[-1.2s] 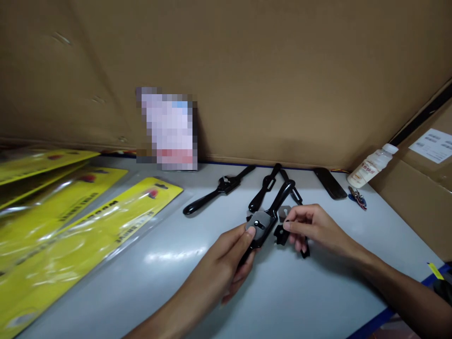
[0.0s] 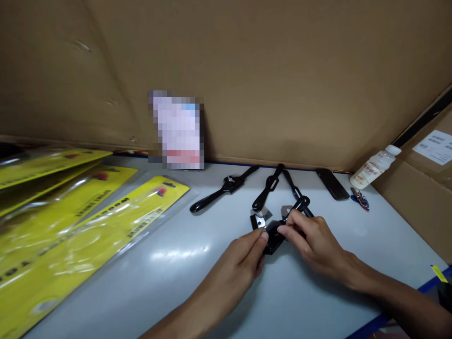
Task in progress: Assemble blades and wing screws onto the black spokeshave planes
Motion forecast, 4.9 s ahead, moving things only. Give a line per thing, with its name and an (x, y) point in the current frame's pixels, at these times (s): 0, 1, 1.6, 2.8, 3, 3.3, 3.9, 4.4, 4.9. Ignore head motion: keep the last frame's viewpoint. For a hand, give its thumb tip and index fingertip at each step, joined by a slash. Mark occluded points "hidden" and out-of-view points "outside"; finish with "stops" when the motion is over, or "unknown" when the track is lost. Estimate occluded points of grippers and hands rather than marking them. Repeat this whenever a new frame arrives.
black spokeshave plane: (274, 236) (273, 235) (271, 228) (272, 230) (272, 231) (272, 231) (272, 231) (272, 230) (267, 227)
black cap plate: (275, 234) (272, 233) (269, 229) (270, 229) (270, 230) (270, 230) (270, 230) (271, 229) (265, 225)
left hand: (276, 232)/(276, 251) (281, 231)/(269, 258) (281, 231)/(266, 256) (280, 230)/(263, 259) (278, 230)/(266, 256) (280, 231)/(266, 256) (283, 232)/(265, 256) (278, 232)/(262, 254) (275, 225)/(251, 252)
right hand: (280, 225)/(290, 235) (275, 239)/(284, 252) (279, 235)/(282, 250) (278, 232)/(277, 247) (277, 234)/(279, 247) (279, 233)/(277, 247) (278, 234)/(279, 250) (280, 232)/(281, 244) (323, 229)/(317, 228)

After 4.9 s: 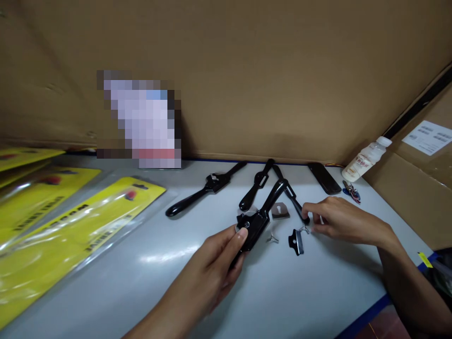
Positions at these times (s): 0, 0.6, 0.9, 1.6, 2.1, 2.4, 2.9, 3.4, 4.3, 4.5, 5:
black spokeshave plane: (253, 229) (258, 232) (266, 244) (262, 250) (264, 254) (263, 256) (266, 260) (264, 264) (266, 265) (268, 266) (263, 266)
black cap plate: (251, 227) (256, 229) (266, 240) (262, 246) (264, 252) (263, 254) (267, 256) (263, 261) (266, 263) (267, 264) (262, 264)
silver wing screw: (304, 228) (304, 217) (267, 232) (258, 236) (257, 243) (259, 246) (262, 252) (262, 255) stops
left hand: (261, 226)/(236, 257) (258, 228)/(243, 256) (270, 237)/(254, 264) (273, 242)/(252, 268) (273, 250)/(262, 268) (272, 250)/(259, 269) (264, 254)/(252, 272) (263, 257)/(255, 275) (265, 263)/(252, 276) (265, 264)/(251, 280) (267, 260)/(255, 274)
right hand: (315, 225)/(309, 224) (309, 220)/(299, 224) (282, 232)/(264, 229) (276, 246)/(258, 247) (279, 246)/(257, 247) (270, 250)/(251, 251) (275, 244)/(260, 245) (269, 261)/(262, 268) (273, 249)/(264, 259) (274, 248)/(257, 255) (269, 266)/(260, 269)

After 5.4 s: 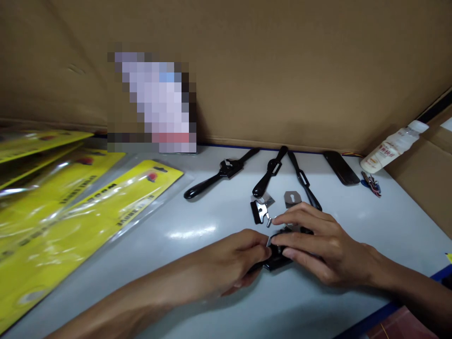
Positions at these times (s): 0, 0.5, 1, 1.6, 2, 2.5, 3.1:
black spokeshave plane: (278, 253) (280, 254) (278, 256) (285, 250) (224, 173) (241, 169) (259, 174)
black spokeshave plane: (302, 178) (302, 178) (302, 178) (302, 178) (302, 178) (302, 179) (312, 170)
black cap plate: (277, 251) (279, 252) (277, 253) (283, 248) (223, 172) hidden hidden
left hand: (278, 251)/(269, 261) (276, 252)/(267, 264) (276, 258)/(266, 273) (276, 255)/(269, 264) (223, 178)/(217, 194) (242, 176)/(231, 172) (251, 180)/(253, 157)
right hand: (286, 249)/(274, 248) (288, 245)/(283, 247) (280, 251)/(285, 249) (318, 222)/(310, 227) (318, 168)/(313, 176) (303, 196)/(310, 194) (309, 181)/(321, 189)

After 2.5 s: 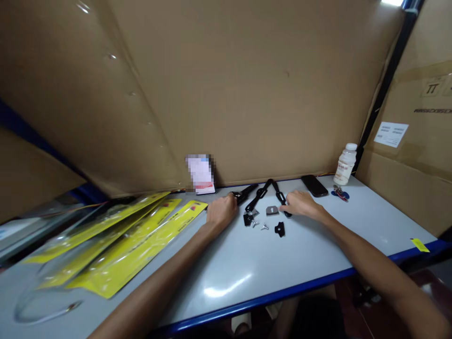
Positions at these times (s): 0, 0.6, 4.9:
slotted steel blade: (254, 213) (254, 213) (270, 208)
left hand: (239, 202)/(233, 201) (238, 199)/(240, 187) unknown
right hand: (281, 208)/(289, 207) (281, 196)/(290, 200) (272, 214)/(273, 204)

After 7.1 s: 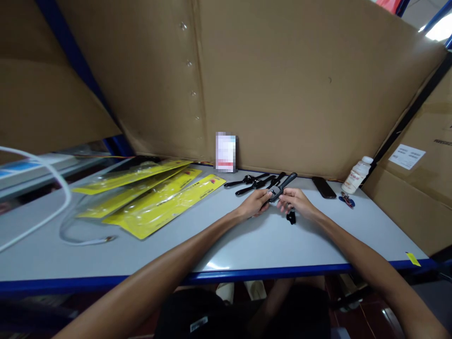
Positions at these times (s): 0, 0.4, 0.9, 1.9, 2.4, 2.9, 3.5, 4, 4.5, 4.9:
black cap plate: hidden hidden hidden (290, 202) (288, 200) (294, 182) (277, 198) stops
left hand: (275, 196)/(276, 200) (276, 194)/(272, 205) (275, 197)/(276, 201) (272, 195)/(268, 206) (275, 199)/(274, 199) (276, 199)/(276, 203) (276, 197)/(272, 208) stops
right hand: (277, 198)/(279, 201) (276, 197)/(280, 201) (277, 196)/(279, 201) (295, 198)/(296, 200) (285, 200)/(295, 202) (293, 183)/(295, 185) (278, 194)/(275, 196) (280, 192)/(277, 192) (277, 203)/(271, 193) (279, 196)/(272, 192)

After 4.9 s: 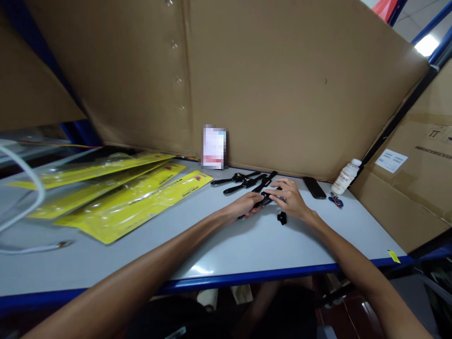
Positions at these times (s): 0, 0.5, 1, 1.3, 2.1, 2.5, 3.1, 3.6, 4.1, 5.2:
right hand: (270, 196)/(263, 192) (271, 196)/(263, 192) (271, 200)/(263, 193) (272, 199)/(263, 193) (289, 195)/(287, 194) (285, 205)/(284, 197) (289, 202)/(287, 195) (281, 206)/(291, 210) (286, 202)/(284, 204) (268, 197)/(264, 203)

